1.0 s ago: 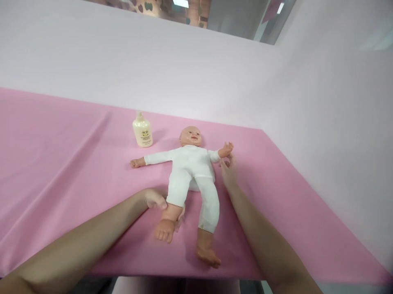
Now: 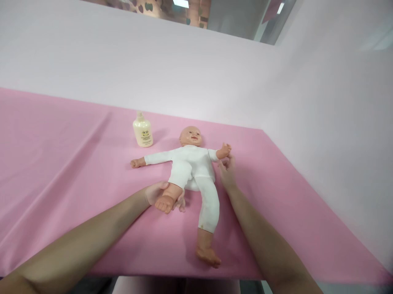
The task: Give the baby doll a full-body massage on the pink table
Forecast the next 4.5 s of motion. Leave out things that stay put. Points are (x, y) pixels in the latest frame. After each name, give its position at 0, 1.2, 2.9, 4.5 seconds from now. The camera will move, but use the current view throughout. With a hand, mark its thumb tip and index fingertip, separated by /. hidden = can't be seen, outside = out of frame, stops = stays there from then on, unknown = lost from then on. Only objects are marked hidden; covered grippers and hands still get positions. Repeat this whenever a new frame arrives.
left hand: (166, 183)/(174, 200) (171, 196)/(180, 207) (165, 178)/(175, 196) (172, 214)/(184, 210)

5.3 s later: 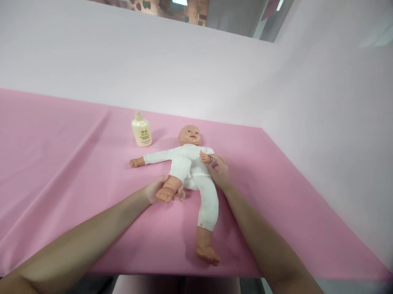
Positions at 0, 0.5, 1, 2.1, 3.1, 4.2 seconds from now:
left hand: (167, 174)/(175, 192) (166, 181)/(173, 199) (164, 215)/(178, 223) (163, 169)/(170, 188) (169, 195)/(179, 208) (167, 181)/(173, 200)
right hand: (207, 163)/(208, 156) (210, 161)/(213, 153) (226, 155)/(227, 155) (208, 163)/(208, 155) (226, 155)/(226, 154) (210, 160)/(215, 153)

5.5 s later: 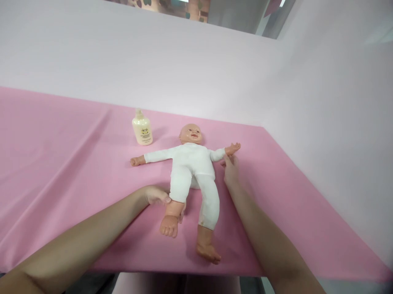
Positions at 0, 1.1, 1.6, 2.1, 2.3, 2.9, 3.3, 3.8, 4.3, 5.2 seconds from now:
left hand: (169, 201)/(177, 214) (169, 203)/(181, 214) (168, 206)/(179, 215) (163, 184)/(173, 201) (164, 177)/(172, 195) (167, 187)/(178, 204) (171, 197)/(182, 212) (164, 171)/(172, 190) (168, 164)/(174, 185) (162, 213)/(171, 215)
right hand: (225, 154)/(226, 154) (213, 157)/(217, 151) (223, 154)/(224, 154) (211, 160)/(215, 152) (210, 161)/(211, 153) (213, 158)/(216, 151) (220, 155)/(222, 152) (213, 158)/(216, 151) (209, 161)/(206, 154) (228, 153)/(227, 151)

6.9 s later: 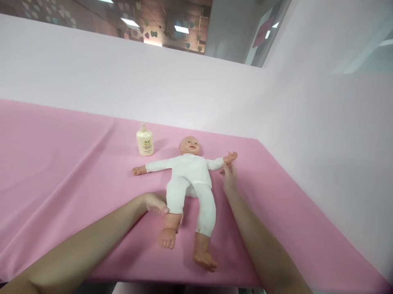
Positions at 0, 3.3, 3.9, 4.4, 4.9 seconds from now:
left hand: (167, 212)/(176, 220) (236, 162)/(232, 170) (230, 157)/(230, 170) (231, 160)/(230, 169) (233, 164)/(230, 170)
right hand: (224, 163)/(224, 160) (232, 159)/(222, 164) (229, 159)/(221, 162) stops

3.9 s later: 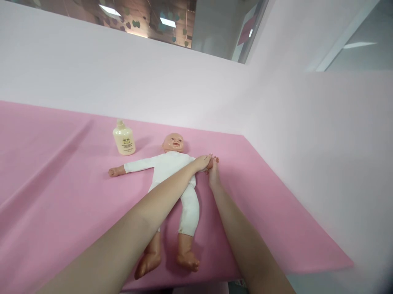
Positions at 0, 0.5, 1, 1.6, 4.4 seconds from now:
left hand: (214, 153)/(215, 165) (216, 156)/(215, 165) (218, 159)/(215, 166) (220, 166)/(214, 169) (215, 154)/(216, 164)

